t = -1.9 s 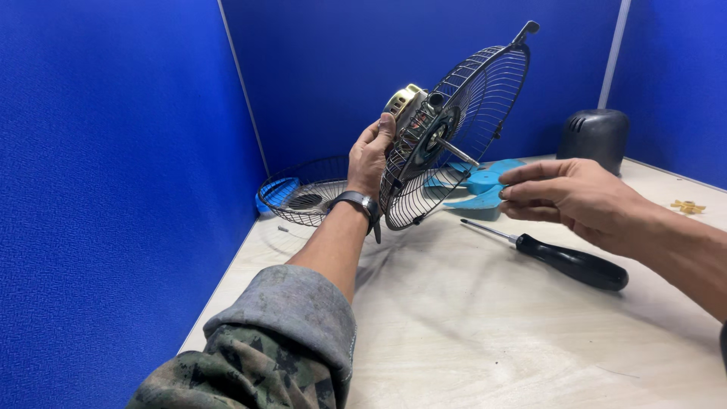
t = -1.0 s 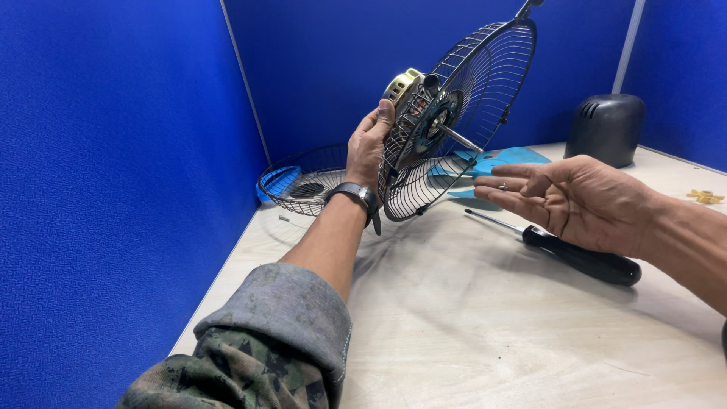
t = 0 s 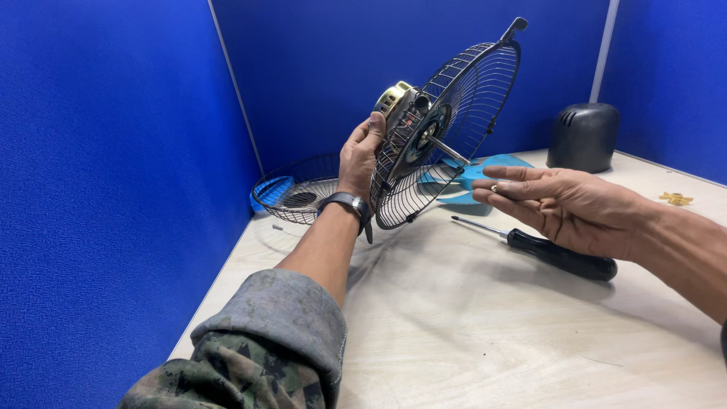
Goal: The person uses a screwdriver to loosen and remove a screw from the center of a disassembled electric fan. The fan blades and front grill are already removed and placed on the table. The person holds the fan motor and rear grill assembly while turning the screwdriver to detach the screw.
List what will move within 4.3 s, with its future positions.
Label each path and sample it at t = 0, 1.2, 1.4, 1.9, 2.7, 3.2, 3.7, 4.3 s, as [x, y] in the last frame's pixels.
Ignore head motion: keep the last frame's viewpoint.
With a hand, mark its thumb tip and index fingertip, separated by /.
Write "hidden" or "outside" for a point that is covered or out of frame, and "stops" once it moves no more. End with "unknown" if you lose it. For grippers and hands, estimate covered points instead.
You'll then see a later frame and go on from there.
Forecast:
fan motor with rear wire grill: [425, 132] [427, 129] [425, 129] [425, 130] [423, 131] [443, 137] [454, 140] [447, 133]
black-handled screwdriver: [532, 244] [532, 244] [532, 244] [532, 244] [560, 216] [552, 202] [537, 206] [525, 202]
small silver screw: [495, 187] [623, 230] [645, 238] stops
left hand: [375, 112]/[391, 115] [378, 111]/[395, 118] [376, 109]/[393, 117] [372, 108]/[394, 116] [373, 130]/[385, 125] [394, 110]/[404, 114] [410, 111]/[420, 115] [403, 108]/[411, 112]
right hand: [508, 185]/[487, 172] [633, 236]/[634, 223] [616, 220]/[628, 215] [543, 273]/[557, 242] [579, 219]/[585, 249] [574, 195]/[556, 225] [549, 201]/[523, 226] [533, 189]/[513, 219]

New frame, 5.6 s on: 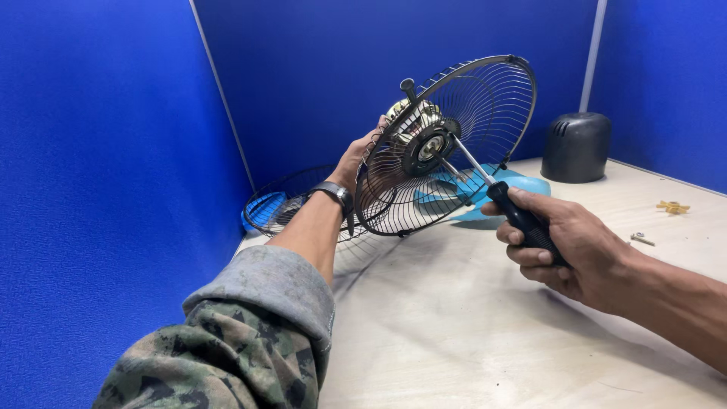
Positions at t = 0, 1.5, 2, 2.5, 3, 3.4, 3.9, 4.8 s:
fan motor with rear wire grill: [429, 145] [439, 150] [439, 150] [438, 150] [442, 149] [443, 148] [444, 149] [437, 147]
black-handled screwdriver: [509, 204] [508, 210] [522, 212] [519, 213] [524, 213] stops
left hand: [381, 120]/[402, 135] [411, 128]/[414, 124] [406, 133]/[412, 129] [406, 132]/[412, 128] [408, 131]/[415, 126] [410, 128]/[420, 124] [412, 129]/[418, 128] [401, 128]/[412, 136]
right hand: [518, 191]/[490, 216] [516, 196]/[493, 225] [529, 199]/[505, 228] [526, 199]/[503, 228] [530, 199]/[508, 228] [533, 196]/[513, 227] [534, 196]/[515, 228] [533, 203]/[517, 236]

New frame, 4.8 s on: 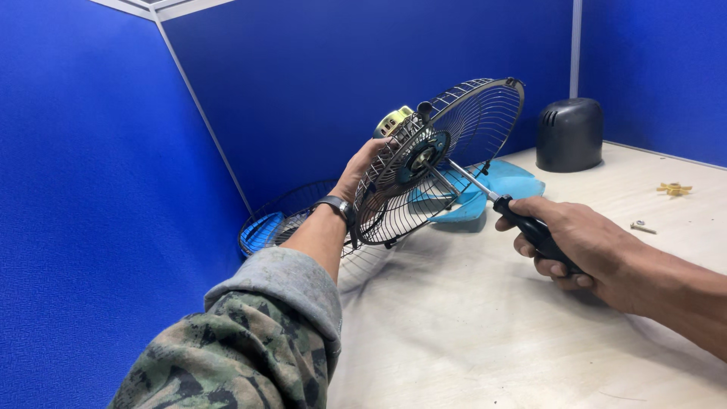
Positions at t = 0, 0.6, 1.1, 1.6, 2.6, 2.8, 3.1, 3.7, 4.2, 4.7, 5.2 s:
fan motor with rear wire grill: [424, 155] [427, 158] [428, 156] [428, 157] [426, 151] [428, 150] [433, 150] [435, 152] [439, 155] [438, 154] [443, 157]
black-handled screwdriver: [515, 215] [515, 209] [517, 209] [514, 207] [512, 202] [518, 203] [525, 200] [527, 202] [527, 210] [518, 213] [523, 219]
left hand: [385, 139]/[399, 145] [392, 141]/[403, 140] [393, 142]/[401, 139] [390, 141]/[401, 141] [381, 138]/[397, 139] [388, 138]/[400, 137] [396, 139]/[402, 133] [401, 143]/[403, 135] [407, 143]/[409, 132] [409, 142]/[410, 130] [413, 143]/[412, 129]
right hand: [519, 204]/[508, 237] [517, 197]/[508, 232] [519, 197]/[510, 230] [519, 197]/[507, 228] [511, 188]/[503, 226] [517, 189]/[509, 225] [526, 193]/[526, 227] [530, 185]/[521, 220] [535, 193]/[527, 232] [517, 197]/[515, 234] [524, 201]/[507, 235]

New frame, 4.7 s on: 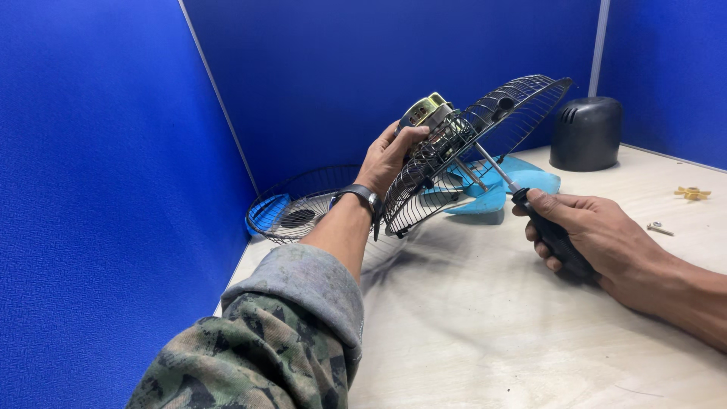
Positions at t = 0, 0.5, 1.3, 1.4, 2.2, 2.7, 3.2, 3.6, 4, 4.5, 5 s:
right hand: [533, 191]/[527, 229] [539, 196]/[518, 230] [535, 197]/[514, 222] [531, 196]/[517, 221] [541, 192]/[531, 196] [546, 185]/[522, 219] [541, 183]/[525, 214] [534, 183]/[522, 214] [541, 189]/[527, 213] [554, 193]/[540, 214] [530, 203]/[522, 218]

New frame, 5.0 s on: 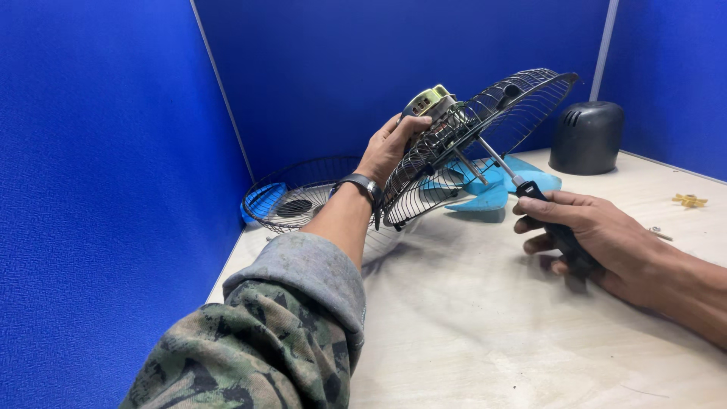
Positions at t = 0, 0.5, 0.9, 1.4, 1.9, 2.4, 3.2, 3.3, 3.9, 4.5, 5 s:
black-handled screwdriver: [538, 203] [536, 203] [537, 200] [534, 197] [540, 200] [538, 203] [537, 196] [543, 192] stops
right hand: [530, 201]/[521, 216] [547, 194]/[520, 213] [545, 186]/[529, 215] [544, 190]/[529, 214] [555, 194]/[535, 218] [556, 197]/[537, 224] [550, 195]/[541, 220] [551, 194]/[540, 208] [557, 181]/[535, 213] [558, 187]/[542, 194] [563, 180]/[549, 200]

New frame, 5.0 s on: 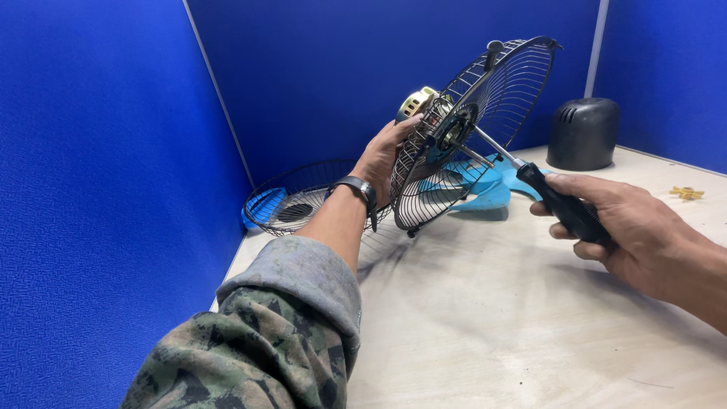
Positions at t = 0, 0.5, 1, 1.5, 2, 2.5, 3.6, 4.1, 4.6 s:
left hand: [417, 113]/[425, 120] [420, 120]/[417, 119] [414, 121]/[417, 121] [416, 122]/[416, 123] [418, 120]/[421, 120] [414, 119]/[418, 120] [411, 122]/[416, 126] stops
right hand: [561, 177]/[548, 197] [574, 175]/[548, 206] [568, 172]/[558, 200] [557, 178]/[553, 186] [562, 174]/[543, 204] [566, 179]/[537, 217] [555, 168]/[538, 202] [555, 174]/[539, 209] [560, 172]/[537, 202]

